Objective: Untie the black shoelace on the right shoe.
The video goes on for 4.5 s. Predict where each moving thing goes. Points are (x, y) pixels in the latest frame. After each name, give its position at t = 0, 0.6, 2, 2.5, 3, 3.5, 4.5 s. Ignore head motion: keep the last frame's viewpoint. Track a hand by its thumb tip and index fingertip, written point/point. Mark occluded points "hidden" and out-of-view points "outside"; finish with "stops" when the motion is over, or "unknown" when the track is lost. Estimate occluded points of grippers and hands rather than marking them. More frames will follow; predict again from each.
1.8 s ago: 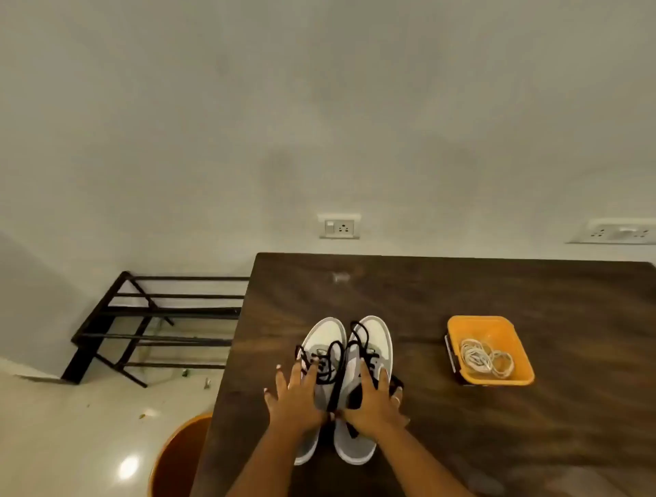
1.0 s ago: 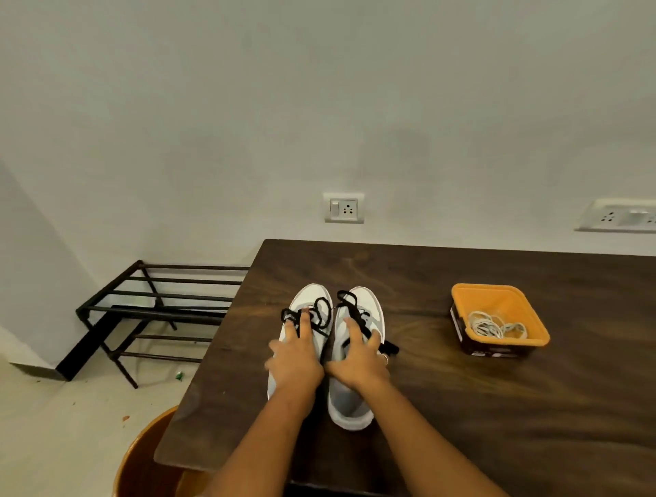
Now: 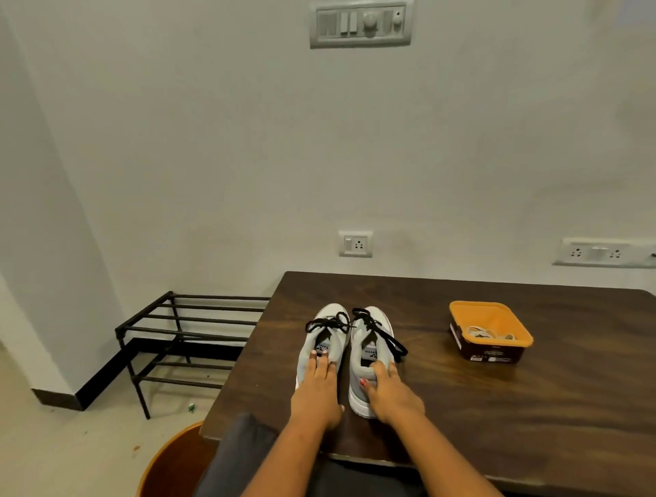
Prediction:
grey and white sneaker: (322, 350) (297, 353) (331, 314) stops
black shoelace: (373, 328) (373, 328) (375, 342) (377, 346) (377, 344) (432, 299) (420, 311)
left hand: (343, 399)/(331, 350) (350, 404)/(342, 390) (361, 346)/(369, 330) (360, 347)/(371, 330) (354, 345)/(372, 328) (352, 343)/(367, 325) (353, 343)/(364, 325)
right hand: (363, 378)/(369, 368) (362, 379)/(373, 373) (383, 333)/(381, 334) (383, 323)/(377, 317) (384, 335)/(390, 341) (472, 264)/(467, 269) (446, 287)/(439, 288)

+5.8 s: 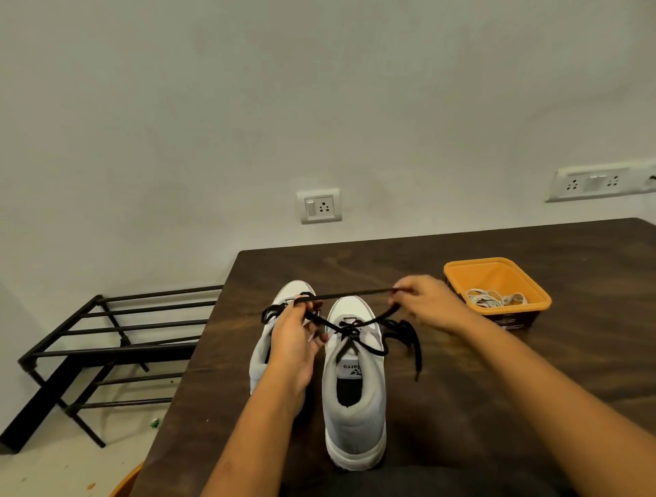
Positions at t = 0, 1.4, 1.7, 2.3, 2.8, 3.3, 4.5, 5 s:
grey and white sneaker: (354, 381) (369, 373) (368, 377) (368, 380) (368, 375) (360, 379) (357, 383) (356, 383)
black shoelace: (364, 320) (365, 329) (363, 329) (355, 331) (362, 334) (367, 313) (354, 336) (357, 327)
left hand: (308, 301)/(318, 304) (311, 386)/(308, 381) (356, 338)/(351, 317) (341, 336)/(348, 322) (349, 335)/(360, 340) (314, 296)/(307, 314) (350, 337)/(356, 317) (275, 408)/(290, 402)
right hand: (393, 292)/(389, 303) (383, 323)/(382, 325) (367, 331)/(361, 326) (348, 321)/(359, 345) (372, 360)/(359, 341) (394, 285)/(385, 290) (351, 328)/(356, 338) (423, 244)/(411, 249)

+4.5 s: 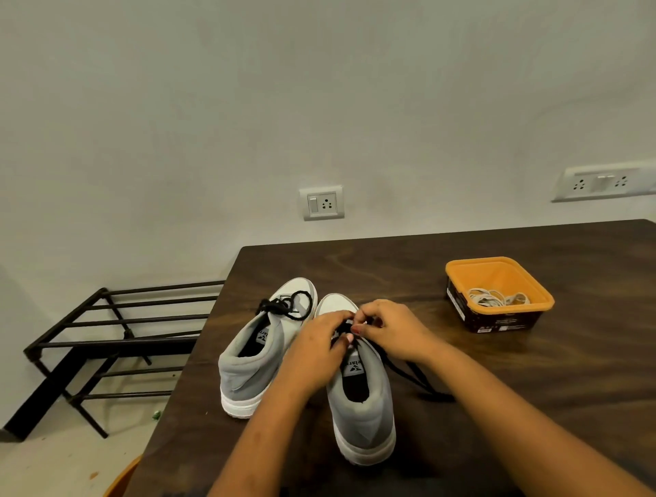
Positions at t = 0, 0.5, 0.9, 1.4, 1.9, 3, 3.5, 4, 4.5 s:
left hand: (349, 334)/(356, 314) (274, 402)/(288, 397) (327, 337)/(321, 335) (322, 327)/(317, 321) (330, 332)/(344, 316) (319, 316)/(329, 319) (355, 322)/(360, 318) (354, 327)/(353, 332) (342, 307)/(341, 317)
right hand: (350, 324)/(356, 335) (424, 242)/(411, 246) (362, 331)/(351, 317) (357, 327)/(354, 326) (364, 336)/(357, 330) (361, 334)/(357, 333) stops

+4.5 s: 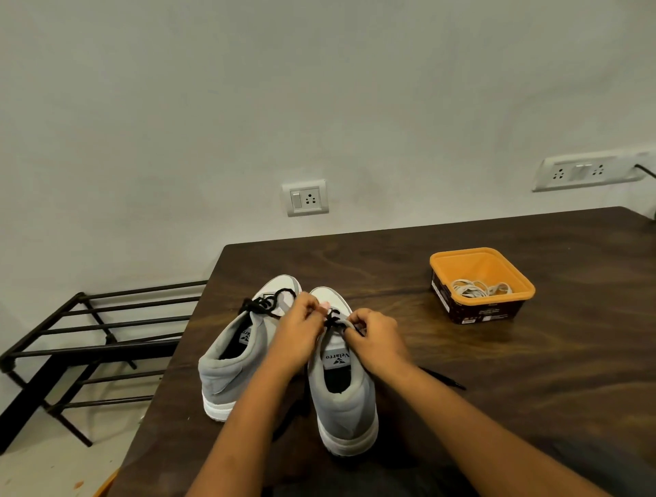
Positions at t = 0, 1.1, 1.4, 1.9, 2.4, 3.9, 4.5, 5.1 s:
black shoelace: (334, 322) (342, 328) (336, 323) (305, 323) (320, 326) (369, 339) (343, 327) (347, 326)
left hand: (325, 303)/(324, 314) (334, 321)/(335, 313) (327, 304)/(324, 310) (257, 290)/(256, 289) (300, 329)/(306, 327) (328, 330)/(346, 322) (332, 334)/(325, 324) (327, 331)/(327, 324)
right hand: (345, 327)/(341, 327) (341, 328)/(338, 325) (346, 328)/(342, 326) (346, 327)/(341, 328) (345, 324)/(335, 310) (399, 330)/(392, 322) (341, 324)/(337, 325) (332, 326)/(333, 321)

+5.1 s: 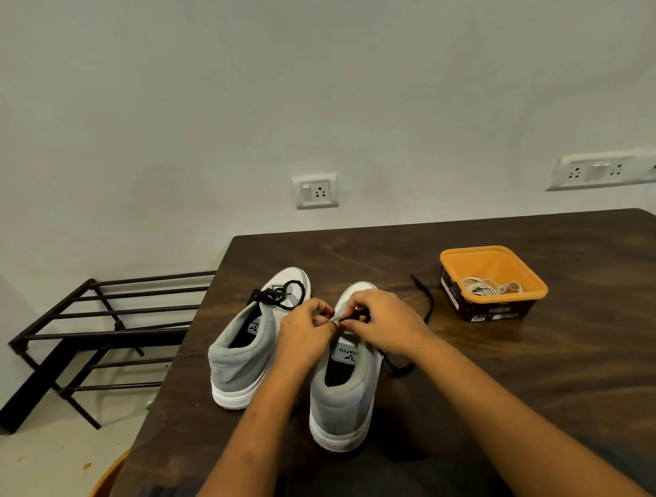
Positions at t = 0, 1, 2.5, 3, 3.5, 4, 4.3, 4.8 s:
grey and white sneaker: (345, 368) (362, 365) (359, 365) stops
black shoelace: (357, 320) (375, 311) (375, 323) (371, 318) (363, 322) (379, 317) (357, 320) (389, 306)
left hand: (336, 324)/(336, 316) (344, 319)/(346, 325) (340, 321)/(345, 325) (341, 320)/(345, 325) (342, 323)/(348, 323) (337, 322)/(341, 328) stops
right hand: (341, 318)/(343, 314) (383, 263)/(378, 270) (356, 308)/(356, 315) (362, 285)/(361, 297) (351, 322)/(354, 319) (382, 270)/(381, 278) (347, 320)/(349, 312) (379, 268)/(380, 282)

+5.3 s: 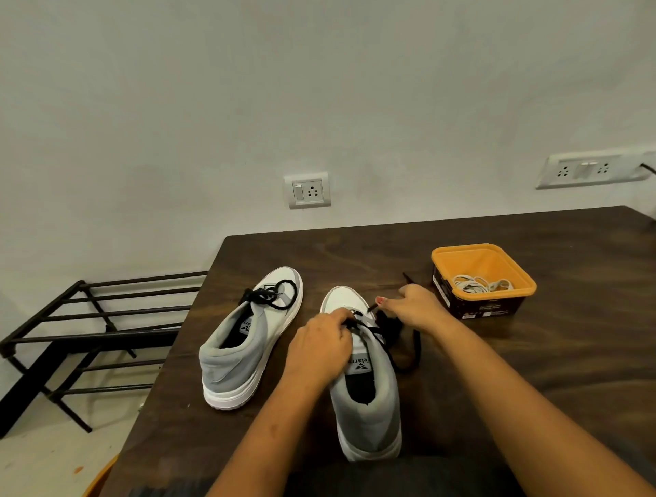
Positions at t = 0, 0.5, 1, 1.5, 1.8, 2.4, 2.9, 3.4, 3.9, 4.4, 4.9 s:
grey and white sneaker: (360, 373) (360, 374) (360, 375) (360, 375) (360, 376) (358, 378) (353, 368) (355, 370) (351, 366) (352, 368) (347, 367)
black shoelace: (383, 326) (344, 312) (331, 309) (341, 328) (353, 322) (350, 330) (334, 317) (342, 318) (320, 308) (343, 315) (330, 316)
left hand: (342, 324)/(353, 309) (316, 301)/(323, 293) (271, 327)/(276, 299) (316, 317)/(318, 315) (356, 319)/(358, 313) (349, 332)/(347, 326) (316, 295)/(339, 322) (351, 323)/(356, 316) (281, 287)/(285, 285) (337, 310)/(340, 306) (330, 298)/(333, 300)
right hand: (375, 296)/(392, 295) (352, 345)/(349, 320) (375, 268)/(367, 289) (372, 305)/(337, 293) (365, 318)/(353, 321) (353, 349)/(348, 324) (348, 314)/(353, 324) (358, 315)/(358, 324) (353, 309)/(352, 316) (348, 311)/(347, 310) (353, 308)/(347, 310)

